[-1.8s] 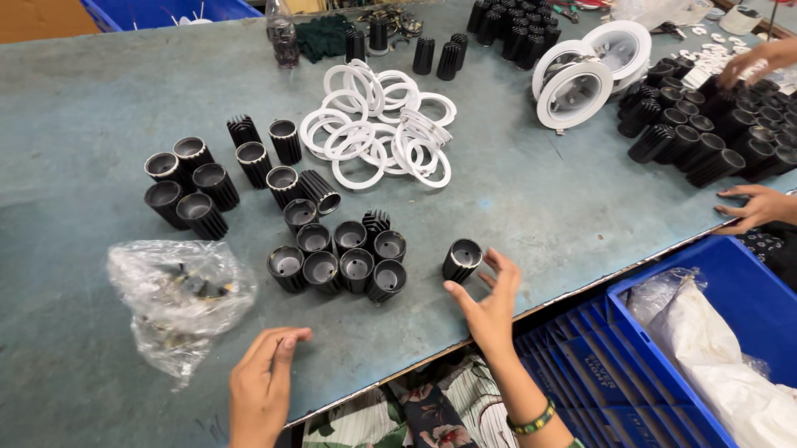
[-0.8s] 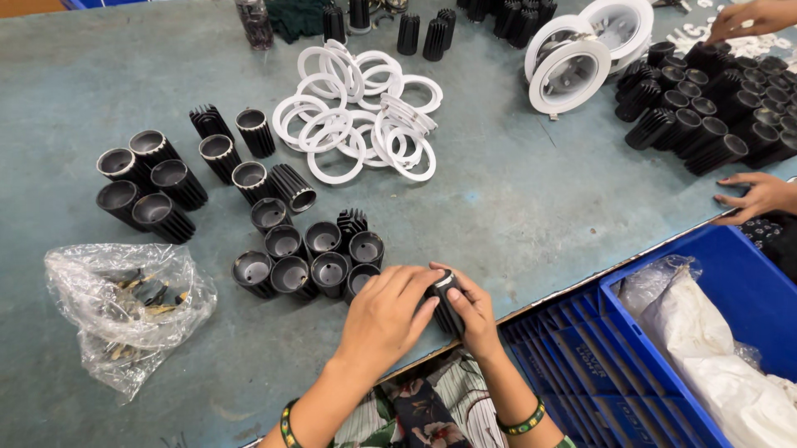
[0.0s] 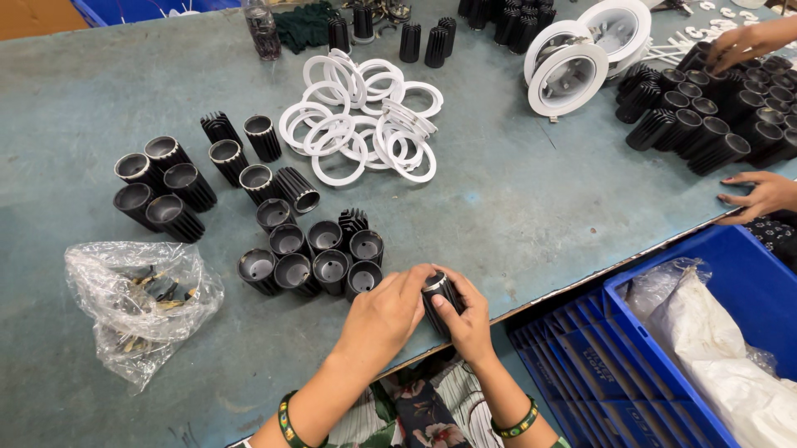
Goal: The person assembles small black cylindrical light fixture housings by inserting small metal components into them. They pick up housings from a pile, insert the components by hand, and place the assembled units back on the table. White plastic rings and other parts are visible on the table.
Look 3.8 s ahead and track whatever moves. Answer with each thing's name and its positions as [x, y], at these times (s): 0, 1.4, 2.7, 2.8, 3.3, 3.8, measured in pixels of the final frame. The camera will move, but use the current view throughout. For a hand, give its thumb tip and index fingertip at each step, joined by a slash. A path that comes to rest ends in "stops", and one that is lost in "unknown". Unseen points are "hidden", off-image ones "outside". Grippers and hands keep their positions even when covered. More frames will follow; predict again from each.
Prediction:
black ribbed cylindrical housing: [441, 302] [449, 289] [409, 284] stops
left hand: [422, 297]/[426, 271] [414, 308]/[411, 275] outside outside outside/[406, 442] outside
right hand: [436, 298]/[436, 269] [448, 314]/[453, 267] outside outside outside outside

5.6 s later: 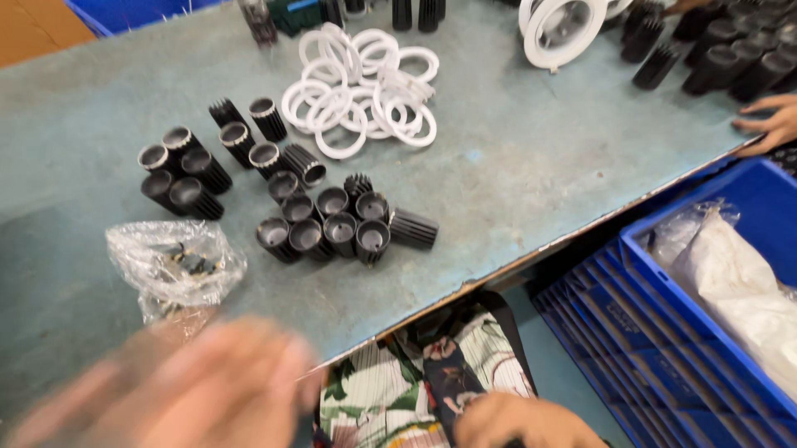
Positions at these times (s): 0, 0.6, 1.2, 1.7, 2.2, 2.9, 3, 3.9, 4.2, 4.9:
black ribbed cylindrical housing: [413, 229] [411, 223] [434, 250] [399, 300] [393, 295] [403, 297] [405, 297] [406, 294] [407, 298] [412, 294]
left hand: [206, 355]/[301, 260] [275, 285]/[333, 257] [377, 328]/[382, 278] [414, 306]/[404, 255] [404, 299]/[390, 259] [405, 304]/[395, 263] [405, 304]/[396, 264] [393, 311]/[398, 269] stops
right hand: outside/[475, 443] [402, 231]/[412, 202] [457, 243]/[427, 229] [414, 313]/[418, 274] [390, 322]/[391, 302] [407, 310]/[407, 303] [413, 308]/[413, 302] [418, 314]/[411, 299] [419, 320]/[416, 314] [429, 302]/[432, 293]

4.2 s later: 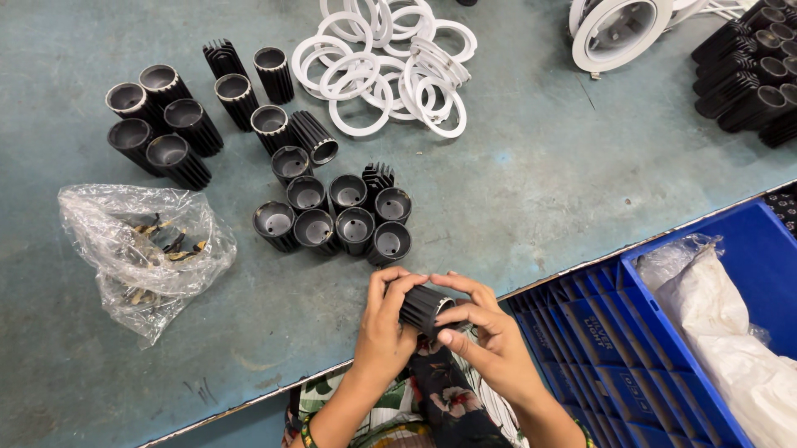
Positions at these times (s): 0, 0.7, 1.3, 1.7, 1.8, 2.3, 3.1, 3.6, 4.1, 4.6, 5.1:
right hand: [439, 340]/[436, 332] [455, 323]/[461, 315] [436, 355]/[435, 332] [434, 351]/[428, 333] [434, 350]/[428, 330] [441, 334]/[446, 329] [455, 344]/[451, 320] [442, 351]/[441, 336] [446, 345]/[454, 334] [448, 346]/[449, 314] [448, 357]/[442, 341]

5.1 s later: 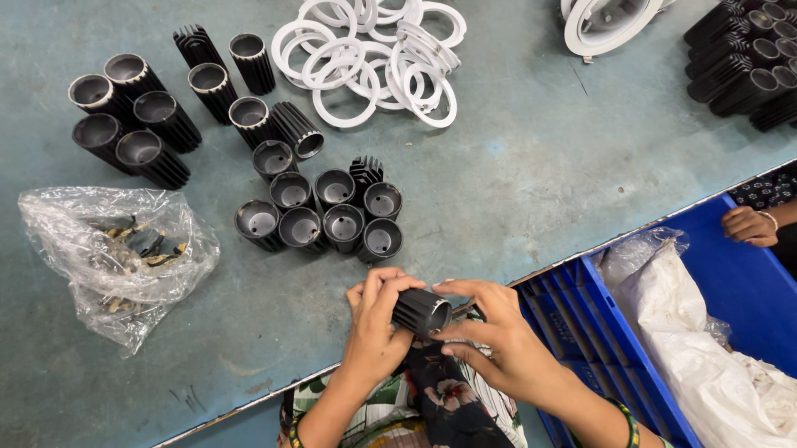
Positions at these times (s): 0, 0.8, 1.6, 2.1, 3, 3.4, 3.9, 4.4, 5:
black ribbed cylindrical housing: [422, 312] [426, 313] [414, 315] [429, 310] [405, 318] [478, 252] stops
left hand: [406, 327]/[419, 286] [407, 324]/[420, 286] [411, 324]/[415, 285] [430, 342]/[401, 254] [282, 296]/[264, 272] [138, 217]/[144, 217] [143, 210]/[148, 200] [150, 197]/[136, 180] [158, 209]/[153, 174]
right hand: [445, 356]/[439, 340] [441, 343]/[440, 337] [459, 344]/[465, 281] [423, 338]/[449, 264] [414, 345]/[424, 261] [476, 267]/[497, 224] stops

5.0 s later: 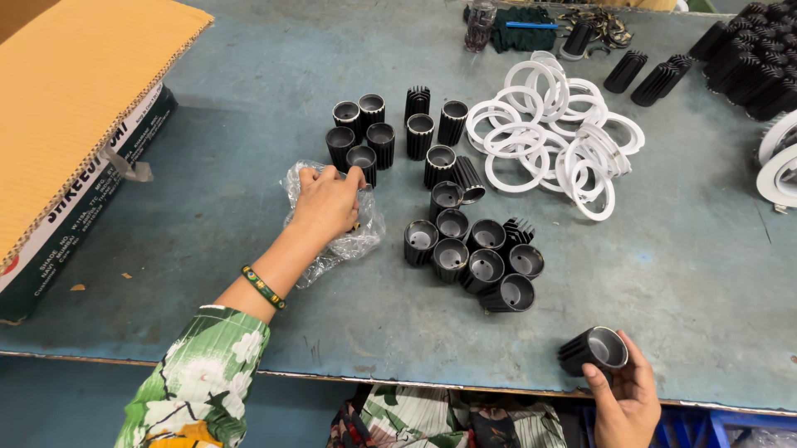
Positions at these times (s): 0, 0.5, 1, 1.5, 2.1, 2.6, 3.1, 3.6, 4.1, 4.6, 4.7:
black ribbed cylindrical housing: [593, 352] [595, 352] [594, 353] [593, 355] [594, 355] [595, 373] [577, 377] [559, 372] [566, 374] stops
left hand: [351, 211]/[360, 186] [348, 215]/[358, 186] [347, 208]/[362, 186] [345, 212]/[361, 190] [343, 201]/[365, 179] [390, 208]/[392, 187] [522, 397]/[535, 373] [524, 412]/[543, 374] [536, 433]/[554, 389] [544, 411]/[551, 388] [546, 408]/[552, 387]
right hand: [585, 367]/[619, 335] [586, 367]/[620, 336] [587, 367]/[619, 337] [585, 369]/[617, 339] [587, 369]/[616, 340] [577, 385]/[610, 353] [562, 391]/[587, 355] [562, 389]/[559, 355] [563, 386]/[573, 361] stops

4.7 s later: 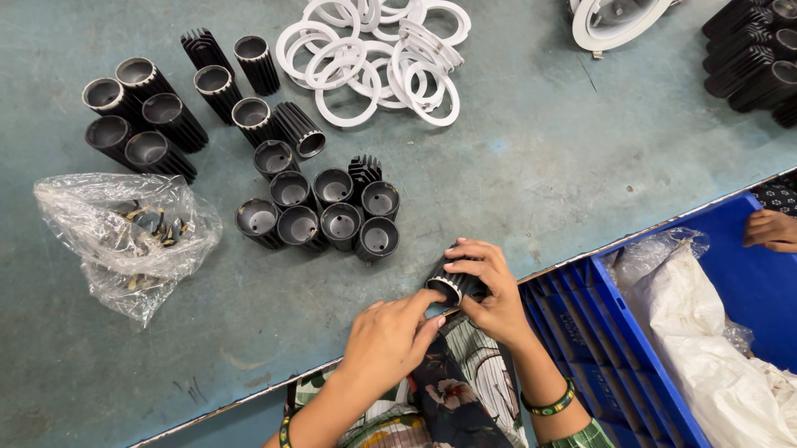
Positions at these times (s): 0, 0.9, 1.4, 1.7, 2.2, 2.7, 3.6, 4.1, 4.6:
black ribbed cylindrical housing: [451, 283] [451, 270] [454, 300] [447, 317] [447, 326] [403, 311] [414, 329] stops
left hand: [440, 321]/[440, 299] [411, 313]/[408, 293] [397, 305]/[400, 283] [405, 314]/[407, 287] [409, 320]/[408, 283] [420, 325]/[392, 257] [431, 334]/[408, 288] [436, 338]/[410, 287] [432, 334]/[420, 288]
right hand: [456, 291]/[449, 268] [453, 289]/[463, 245] [476, 282]/[446, 274] [474, 292]/[429, 306] [468, 298]/[431, 297] [431, 306]/[423, 284] [446, 329]/[444, 322] [449, 326]/[442, 322] [453, 328]/[458, 296]

